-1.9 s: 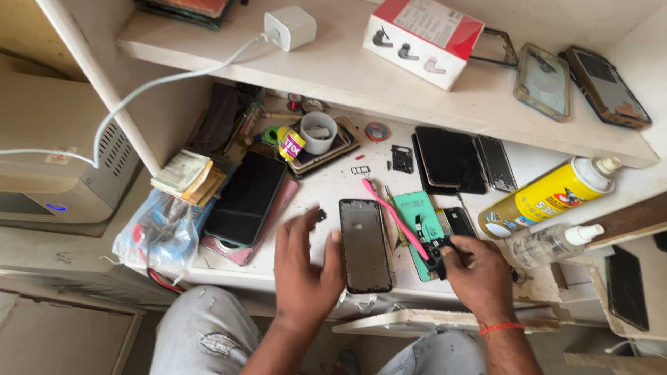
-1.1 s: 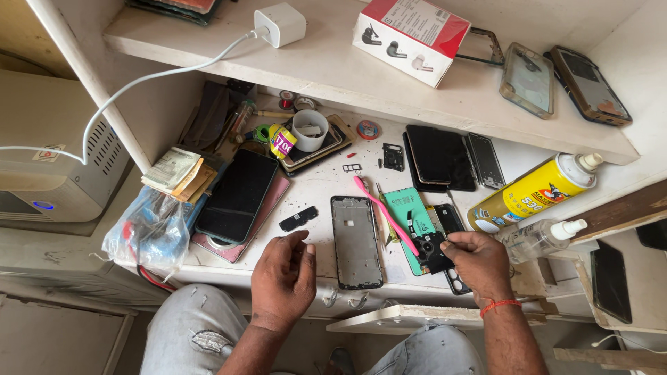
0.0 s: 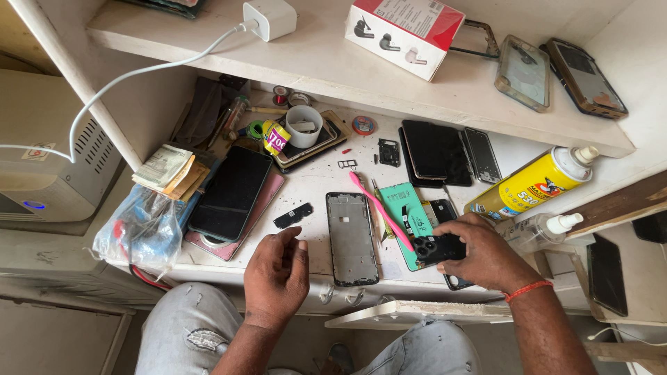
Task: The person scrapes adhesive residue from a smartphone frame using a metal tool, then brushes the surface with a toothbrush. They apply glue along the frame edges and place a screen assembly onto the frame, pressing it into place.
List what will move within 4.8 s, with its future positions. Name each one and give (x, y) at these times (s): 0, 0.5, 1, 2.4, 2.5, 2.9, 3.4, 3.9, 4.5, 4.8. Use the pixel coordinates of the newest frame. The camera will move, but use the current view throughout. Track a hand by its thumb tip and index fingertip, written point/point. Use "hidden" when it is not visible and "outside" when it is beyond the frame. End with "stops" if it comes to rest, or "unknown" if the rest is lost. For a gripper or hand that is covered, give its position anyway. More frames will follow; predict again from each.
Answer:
black plastic motherboard cover: (438, 248) (444, 254) (461, 252) hidden hidden hidden (463, 251) stops
phone screen assembly with green backing film: (409, 223) (409, 223) (409, 223) (419, 207) (426, 201) (409, 190) (352, 220) (352, 239) (411, 194) (397, 205)
left hand: (302, 245)/(299, 232) (301, 245)/(298, 233) (301, 244)/(297, 233) (309, 251)/(305, 236) (308, 247)/(304, 234) (391, 232)/(383, 219) (366, 228)/(377, 234) (304, 184)/(319, 220) (451, 282)/(414, 203) (407, 203)/(368, 140)
right hand: (437, 272)/(434, 233) (447, 274)/(450, 245) (458, 270)/(470, 244) (431, 225)/(433, 223) (439, 221)/(442, 217) (421, 222)/(421, 222) (361, 269)/(379, 214) (381, 238)/(373, 222) (442, 228)/(398, 196) (419, 243)/(389, 205)

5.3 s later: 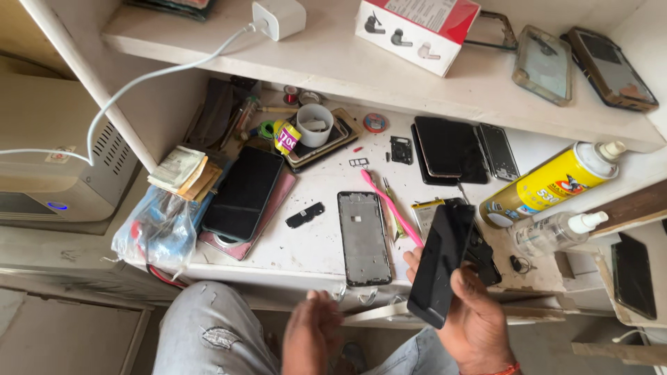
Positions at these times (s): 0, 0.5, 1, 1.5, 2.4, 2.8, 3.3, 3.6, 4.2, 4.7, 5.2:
phone screen assembly with green backing film: (441, 262) (416, 272) (427, 230) (444, 227) (450, 216) (423, 242) (392, 242) (388, 233) (378, 245) (376, 250) (375, 252)
gray smartphone frame: (364, 237) (348, 245) (320, 249) (311, 213) (349, 241) (352, 259) (357, 261) (350, 254) (347, 257) (362, 254) (361, 256)
left hand: (308, 285)/(329, 292) (288, 291)/(325, 287) (247, 283)/(296, 266) (240, 238)/(289, 209) (264, 223)/(339, 223) (275, 221)/(354, 225) (281, 216)/(363, 220) (273, 216)/(354, 220) (283, 217)/(362, 222) (353, 227)/(366, 229) (369, 244)/(362, 230)
right hand: (463, 273)/(438, 252) (439, 277)/(408, 255) (453, 231)/(417, 214) (463, 222)/(431, 216) (462, 246)/(440, 192) (436, 281)/(415, 212) (403, 284)/(390, 207) (392, 276)/(386, 206) (386, 288)/(387, 218) (384, 296)/(388, 223) (383, 299)/(385, 226)

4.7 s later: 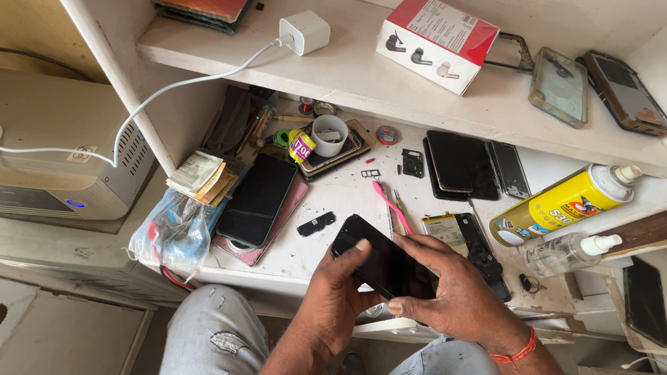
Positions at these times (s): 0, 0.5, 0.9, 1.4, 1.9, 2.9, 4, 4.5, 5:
phone screen assembly with green backing film: (385, 262) (383, 264) (382, 268) (362, 254) (356, 251) (374, 261) (357, 277) hidden hidden
gray smartphone frame: (378, 268) (378, 269) (378, 272) (362, 257) (356, 254) (374, 257) (361, 255) (353, 251) (348, 247)
left hand: (363, 238)/(375, 240) (378, 256)/(371, 241) (374, 253)/(375, 246) (335, 241)/(344, 234) (327, 237)/(341, 235) (328, 268)/(326, 253) (311, 274)/(317, 251) (319, 276)/(321, 247) (322, 274)/(320, 251)
right hand: (391, 309)/(397, 235) (389, 312)/(394, 238) (387, 316)/(388, 240) (451, 240)/(437, 227) (404, 279)/(406, 297) (421, 268)/(422, 248) (379, 282)/(374, 265) (363, 269)/(342, 254) (364, 263)/(345, 261)

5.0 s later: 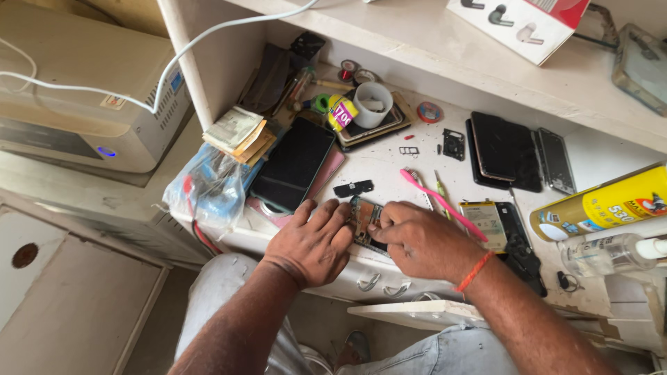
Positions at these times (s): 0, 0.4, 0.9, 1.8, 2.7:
gray smartphone frame: (375, 225) (369, 226) (376, 227) (364, 221) (390, 235)
right hand: (390, 243)/(371, 239) (388, 244)/(379, 245) (397, 244)/(371, 232) (375, 245)/(379, 252) (407, 273)/(416, 223)

